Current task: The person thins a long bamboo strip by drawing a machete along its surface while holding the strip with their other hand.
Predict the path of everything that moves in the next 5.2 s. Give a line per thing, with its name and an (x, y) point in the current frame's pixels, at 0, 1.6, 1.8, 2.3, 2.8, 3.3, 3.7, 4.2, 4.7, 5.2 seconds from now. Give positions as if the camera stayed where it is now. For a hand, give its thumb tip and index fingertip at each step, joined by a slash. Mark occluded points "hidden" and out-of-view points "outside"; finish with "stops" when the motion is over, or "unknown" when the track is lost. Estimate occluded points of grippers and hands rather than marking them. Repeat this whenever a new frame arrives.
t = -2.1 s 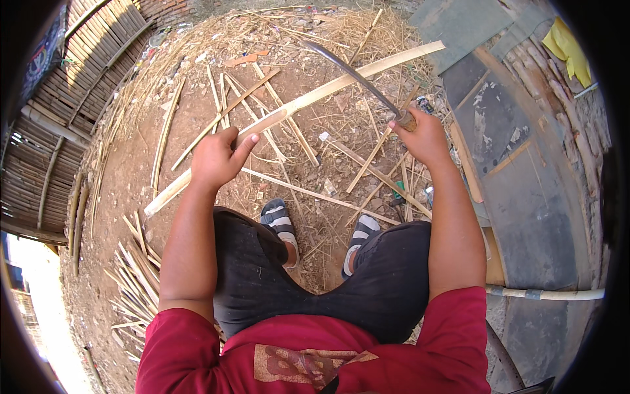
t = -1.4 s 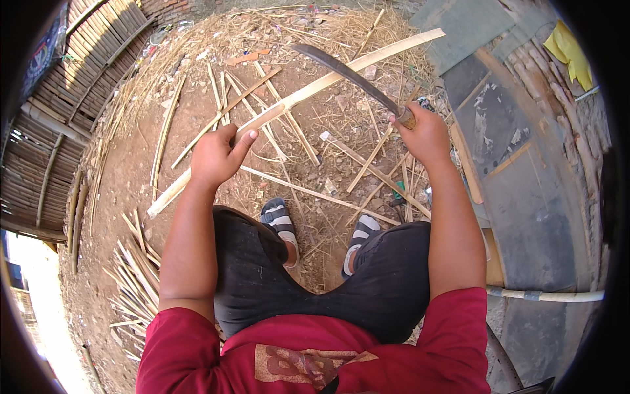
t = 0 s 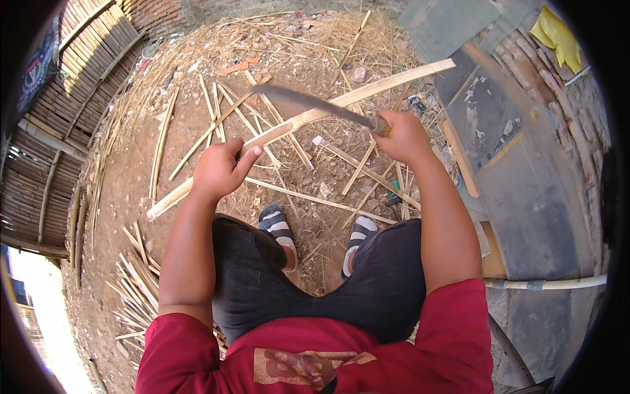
long bamboo strip: (300, 120) (277, 128) (271, 140) (255, 121) (257, 146) (260, 148) (265, 148) (257, 153) (263, 153) (266, 148)
machete with wooden handle: (325, 106) (394, 60) (284, 129) (342, 72) (364, 72) (409, 63) (374, 74) (292, 136) (336, 86) (292, 122)
left hand: (260, 150)/(238, 161) (195, 204)/(176, 220) (187, 217)/(170, 231) (170, 225)/(158, 241) (178, 233)/(160, 248) (177, 240)/(161, 254) (186, 226)/(166, 235) (193, 211)/(176, 209) (204, 222)/(195, 217) (198, 218)/(188, 213)
right hand: (371, 131)/(380, 122) (407, 119)/(410, 112) (370, 132)/(372, 121) (383, 123)/(391, 118) (392, 124)/(396, 117) (407, 119)/(412, 114) (402, 130)/(408, 119) (365, 158)/(368, 138) (373, 139)/(378, 122) (359, 155)/(361, 139)

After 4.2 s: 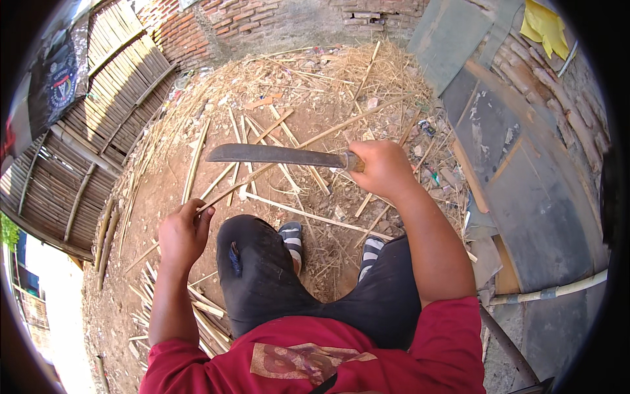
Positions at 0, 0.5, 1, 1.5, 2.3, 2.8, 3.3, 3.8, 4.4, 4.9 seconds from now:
long bamboo strip: (264, 169) (270, 171) (272, 166) (285, 166) (273, 177) (275, 169) (285, 178) (284, 174) (264, 166) (279, 183)
machete with wooden handle: (290, 156) (325, 115) (291, 146) (279, 168) (277, 165) (275, 185) (303, 139) (308, 145) (332, 112) (347, 101)
left hand: (212, 211)/(199, 210) (220, 221)/(214, 219) (216, 218)/(208, 215) (218, 220)/(214, 223) (223, 223)/(222, 239) (223, 220)/(225, 244) (225, 227)/(226, 250) (206, 236)/(209, 262) (198, 237)/(203, 263) (204, 241)/(207, 264)
right hand: (351, 172)/(353, 154) (359, 155)/(364, 141) (347, 169)/(349, 157) (338, 174)/(347, 160) (333, 178)/(339, 158) (338, 179)/(338, 159) (360, 159)/(366, 151) (365, 163)/(371, 153) (369, 154)/(373, 144) (371, 145)/(377, 142)

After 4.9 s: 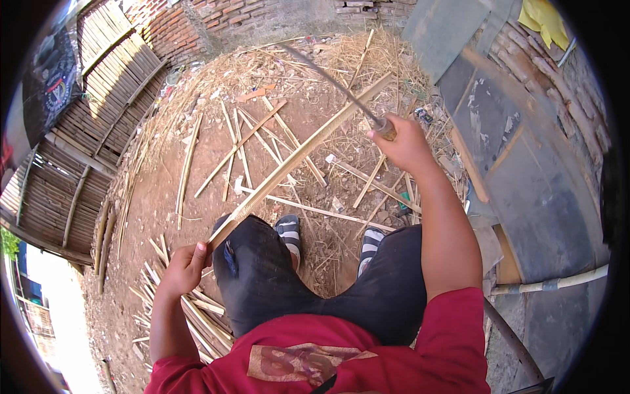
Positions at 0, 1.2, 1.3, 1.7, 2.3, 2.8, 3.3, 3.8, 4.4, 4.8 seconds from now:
long bamboo strip: (276, 177) (220, 111) (226, 120) (216, 142) (202, 148) (147, 186) (236, 125) (305, 113) (309, 99) (298, 122)
machete with wooden handle: (345, 91) (344, 69) (325, 83) (283, 102) (257, 138) (318, 117) (343, 39) (360, 45) (320, 43) (304, 70)
left hand: (202, 240)/(205, 263) (182, 92)/(216, 92) (188, 100)/(219, 100) (169, 128)/(191, 119) (157, 145)/(177, 132) (139, 183)/(158, 187) (218, 165)/(233, 180) (251, 160)/(261, 179) (244, 31)/(275, 38) (260, 47)/(301, 52)
right hand: (371, 136)/(377, 132) (335, 130)/(344, 133) (319, 137)/(329, 139) (284, 152)/(297, 152) (293, 176)/(295, 166) (340, 159)/(344, 154) (308, 98)/(317, 92) (320, 93)/(332, 98) (308, 120)/(322, 116) (310, 148)/(321, 140)

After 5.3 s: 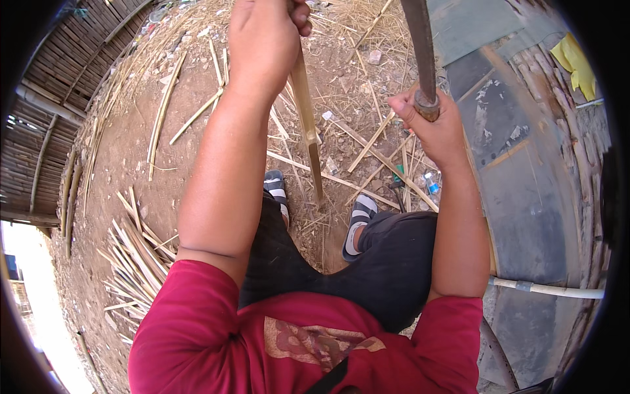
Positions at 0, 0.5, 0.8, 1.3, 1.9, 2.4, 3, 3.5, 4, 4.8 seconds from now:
long bamboo strip: (300, 84) (272, 81) (273, 90) (266, 83) (256, 85) (255, 71) (256, 78) (271, 79) (263, 77) (264, 75)
machete with wooden handle: (422, 49) (328, 100) (297, 123) (298, 131) (300, 105) (312, 103) (299, 120) (301, 101) (293, 114) (293, 118)
left hand: outside (194, 15)/(232, 15) (185, 24)/(219, 22) (177, 29)/(212, 25) (168, 37)/(206, 30) (196, 0)/(217, 5) (196, 7)/(217, 18) (215, 0)/(237, 14) (205, 3)/(232, 15) outside/(235, 17)
right hand: (392, 104)/(398, 99) (325, 136)/(335, 139) (304, 158)/(319, 151) (296, 173)/(308, 166) (294, 162)/(304, 155) (299, 157)/(309, 149) (301, 169)/(310, 157) (298, 167)/(307, 157) (300, 169)/(304, 161) (295, 174)/(302, 166)

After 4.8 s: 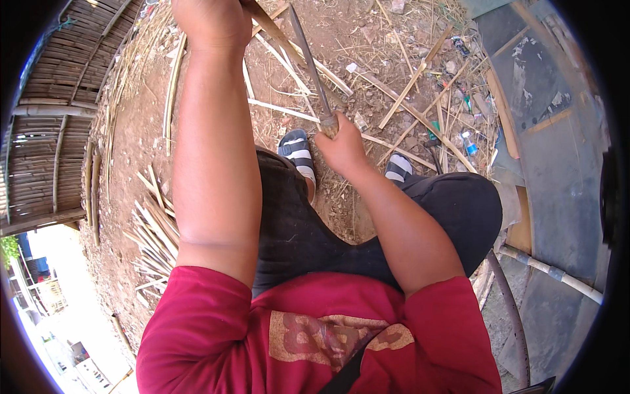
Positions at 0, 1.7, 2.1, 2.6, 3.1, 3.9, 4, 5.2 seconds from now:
long bamboo strip: (262, 20) (246, 31) (241, 31) (240, 30) (241, 35) (245, 42) (246, 37) (244, 22)
machete with wooden handle: (313, 71) (315, 86) (311, 79) (319, 88) (323, 86) (318, 91) (328, 95) (320, 54)
left hand: outside outside (113, 6)/outside (109, 9)/outside (110, 10)/outside (126, 1)/outside (127, 1)/outside outside
right hand: (321, 134)/(328, 124) (314, 144)/(326, 129) (314, 140)/(327, 129) (324, 143)/(335, 132) (321, 142)/(333, 134) (322, 141)/(332, 133) (327, 138)/(336, 130) (330, 119)/(337, 107)

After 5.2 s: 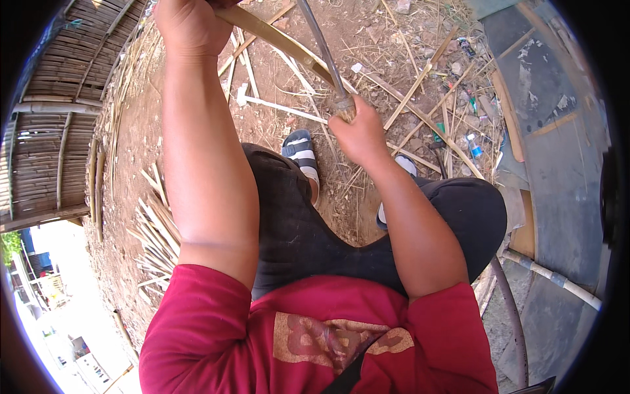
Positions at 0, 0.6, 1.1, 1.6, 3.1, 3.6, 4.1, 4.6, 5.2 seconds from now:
long bamboo strip: (248, 23) (246, 22) (275, 21) (249, 22) (254, 22) (248, 26) (266, 25) (254, 26) (271, 26)
machete with wooden handle: (326, 54) (322, 63) (323, 64) (326, 82) (331, 89) (320, 72) (323, 78) (331, 97) (334, 96)
right hand: (335, 120)/(342, 108) (339, 123)/(345, 110) (337, 126)/(346, 113) (338, 132)/(344, 126) (338, 140)/(346, 128) (331, 131)/(339, 122) (336, 136)/(343, 127) (338, 141)/(345, 132) (338, 143)/(346, 135)

